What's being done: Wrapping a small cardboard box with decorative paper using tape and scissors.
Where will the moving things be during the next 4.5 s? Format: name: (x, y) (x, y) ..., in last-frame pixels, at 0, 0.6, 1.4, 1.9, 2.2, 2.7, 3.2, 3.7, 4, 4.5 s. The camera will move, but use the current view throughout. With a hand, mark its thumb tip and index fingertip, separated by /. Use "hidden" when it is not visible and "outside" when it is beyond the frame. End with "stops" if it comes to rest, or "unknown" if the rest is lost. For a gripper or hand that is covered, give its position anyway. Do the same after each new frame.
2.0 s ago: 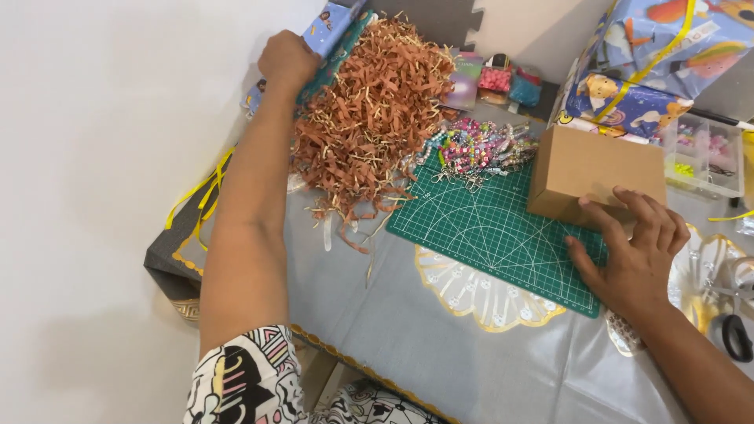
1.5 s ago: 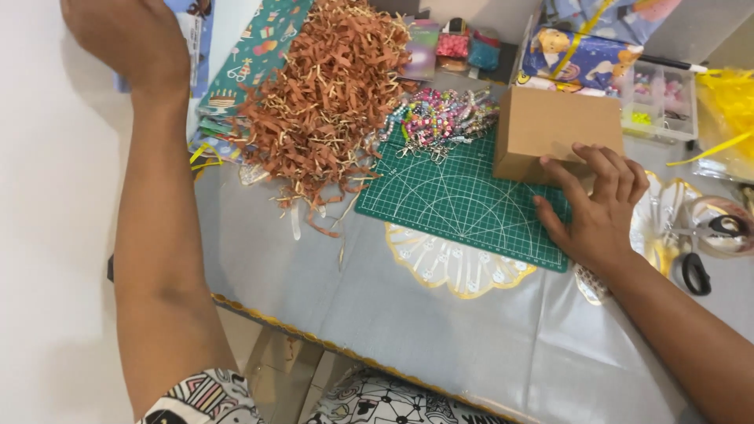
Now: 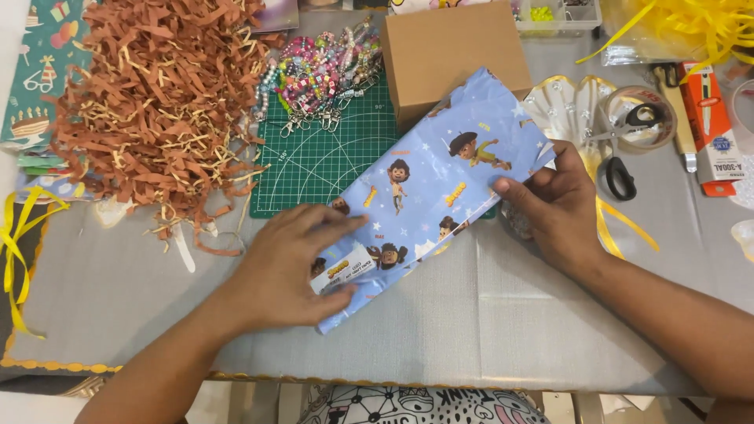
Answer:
blue cartoon wrapping paper: (430, 194) (399, 185) (428, 222) (417, 218) (409, 246) (347, 233) (335, 234) (346, 249) (390, 273) (422, 326)
small brown cardboard box: (454, 59) (454, 59) (454, 59) (454, 59) (454, 59) (454, 59) (454, 59) (489, 41) (675, 22) (495, 215)
left hand: (351, 291)/(365, 217) (257, 207)/(260, 188) (382, 340)/(385, 322) (388, 371)/(371, 326) (376, 376)/(306, 368) outside (226, 419)/(232, 347) (257, 412)/(288, 399) (352, 411)/(365, 407) outside
right hand: (501, 182)/(530, 155) (541, 156)/(569, 108) (430, 378)/(424, 290) (430, 364)/(425, 325) (478, 357)/(465, 342) (528, 217)/(505, 155) (515, 119)/outside (532, 111)/(518, 5) (615, 100)/(635, 11) (531, 294)/(543, 173)

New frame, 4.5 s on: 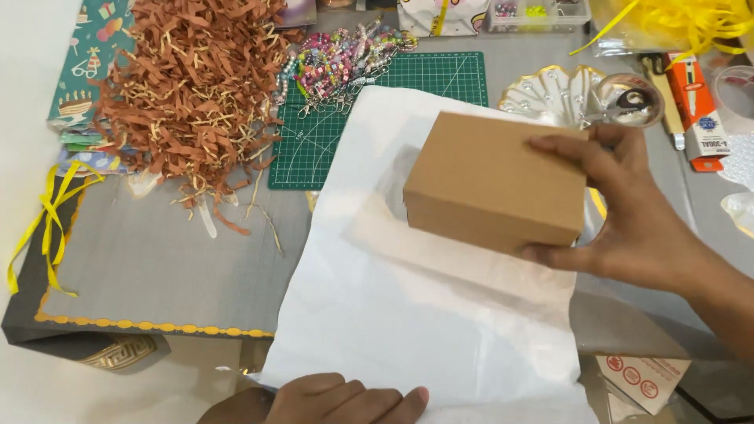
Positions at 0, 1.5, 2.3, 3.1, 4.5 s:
blue cartoon wrapping paper: (430, 277) (433, 184) (437, 206) (438, 210) (472, 137)
small brown cardboard box: (497, 183) (435, 75) (443, 123) (444, 138) hidden
left hand: (397, 400)/(421, 386) (407, 295)/(450, 276) (390, 329)/(430, 306) (393, 335)/(414, 311) (397, 119)/(387, 124)
right hand: (532, 257)/(540, 142) (478, 33)/(488, 6) (479, 182)/(454, 93) (482, 201)/(458, 112) (519, 128)/(484, 90)

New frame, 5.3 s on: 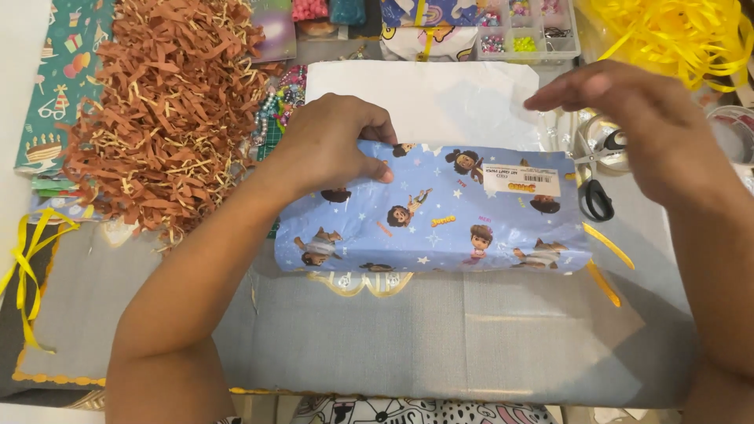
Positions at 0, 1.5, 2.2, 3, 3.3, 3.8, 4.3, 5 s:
blue cartoon wrapping paper: (434, 188) (424, 206) (434, 206) (438, 198) (437, 199) (435, 211) (424, 220) (433, 227)
left hand: (387, 183)/(390, 147) (399, 188)/(397, 134) (427, 232)/(420, 186) (450, 287)/(439, 199) (451, 286)/(441, 200) (447, 282)/(440, 201) (442, 279)/(429, 222) (451, 288)/(434, 231)
right hand: (580, 88)/(540, 101) (432, 200)/(430, 177) (436, 176)/(434, 183) (467, 84)/(462, 71) (452, 88)/(459, 72) (482, 119)/(498, 119) (483, 257)/(467, 219) (485, 247)/(471, 243)

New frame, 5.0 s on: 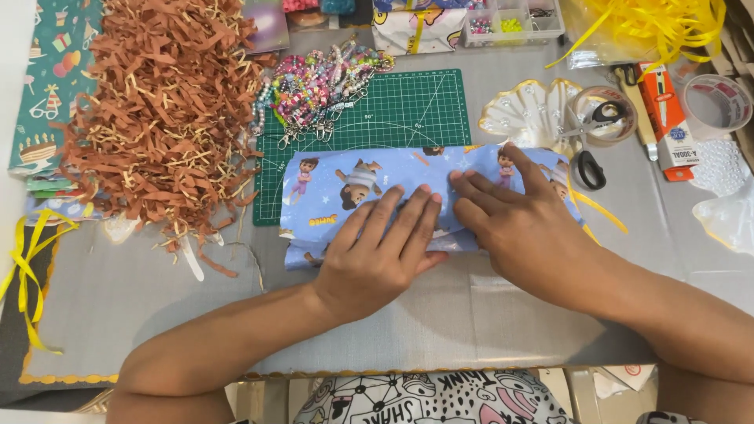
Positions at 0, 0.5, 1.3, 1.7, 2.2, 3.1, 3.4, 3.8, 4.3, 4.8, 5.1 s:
blue cartoon wrapping paper: (434, 198) (429, 197) (430, 197) (429, 198) (434, 199) (411, 200) (409, 199) (406, 200) (405, 200) (412, 198) (411, 194)
left hand: (455, 253)/(436, 199) (449, 250)/(432, 219) (445, 248)/(429, 221) (456, 267)/(420, 221) (342, 218)/(343, 183) (431, 234)/(437, 203) (431, 237)/(436, 206) (434, 233)/(423, 213) (435, 234)/(424, 216) (427, 233)/(423, 215) (428, 230)/(427, 210)
right hand: (484, 215)/(470, 213) (498, 230)/(492, 225) (515, 269)/(504, 221) (472, 257)/(452, 217) (489, 249)/(437, 228) (474, 229)/(491, 177) (476, 227)/(505, 173) (439, 273)/(457, 234) (509, 200)/(483, 201) (641, 130)/(610, 124) (627, 125)/(622, 109)

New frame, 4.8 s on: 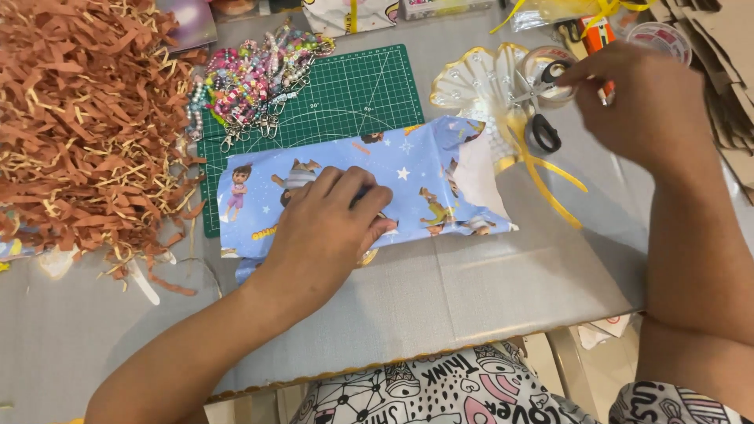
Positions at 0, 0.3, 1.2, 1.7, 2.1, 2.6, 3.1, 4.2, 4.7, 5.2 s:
blue cartoon wrapping paper: (365, 188) (364, 184) (365, 188) (366, 187) (366, 188) (374, 189) (374, 202) (371, 184) (343, 211) (343, 211)
black-handled scissors: (540, 100) (539, 98) (520, 101) (535, 81) (530, 66) (544, 56) (537, 43) (655, 89) (501, 175) (478, 200)
thin clear tape roll: (548, 75) (548, 75) (548, 75) (539, 71) (514, 89) (518, 87) (503, 147) (537, 76) (348, 170) (344, 166)
left hand: (387, 222)/(380, 205) (387, 220)/(382, 199) (384, 218)/(381, 198) (384, 217)/(382, 200) (381, 215)/(382, 201) (402, 192)/(390, 196) (488, 115)/(478, 65) (376, 191)/(381, 184) (404, 200)/(359, 150) (381, 182)/(371, 181)
right hand: (587, 89)/(558, 87) (575, 85)/(569, 70) (540, 105)/(540, 83) (566, 60)/(565, 43) (601, 34)/(595, 23) (596, 34)/(599, 19) (598, 12)/(601, 12) (528, 106)/(593, 73) (400, 157)/(482, 120) (392, 171)/(465, 138)

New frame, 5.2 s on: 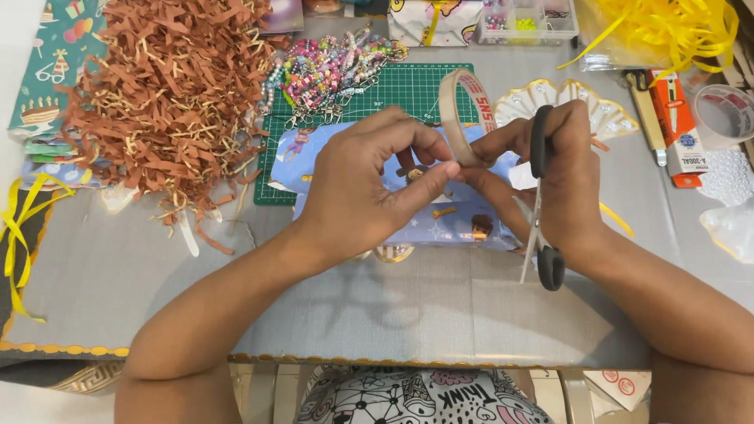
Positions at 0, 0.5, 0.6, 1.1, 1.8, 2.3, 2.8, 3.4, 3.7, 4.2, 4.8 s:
blue cartoon wrapping paper: (418, 186) (418, 186) (418, 186) (398, 180) (402, 180) (403, 185) (409, 183) (409, 184) (408, 186) (403, 184) (392, 190)
black-handled scissors: (540, 206) (483, 222) (465, 218) (451, 232) (420, 256) (452, 149) (540, 130) (478, 125) (479, 168) (424, 216) (427, 216)
thin clear tape roll: (467, 118) (449, 145) (445, 149) (433, 156) (436, 157) (434, 160) (437, 159) (436, 159) (437, 162) (435, 167) (431, 171)
left hand: (452, 169)/(442, 167) (413, 170)/(407, 174) (404, 176)/(398, 180) (384, 190)/(385, 186) (385, 190)/(386, 188) (385, 193)/(386, 189) (386, 191)/(385, 190) (385, 191)/(383, 191) (386, 196)/(385, 192) (380, 199)/(384, 197) (339, 158)/(336, 159)
right hand: (453, 168)/(536, 146) (442, 200)/(489, 164) (441, 206)/(476, 170) (450, 232)/(442, 202) (452, 244)/(437, 235) (481, 147)/(475, 156) (514, 142)/(491, 149) (503, 183)/(468, 167) (465, 204)/(476, 189) (452, 217)/(452, 191) (459, 217)/(455, 191)

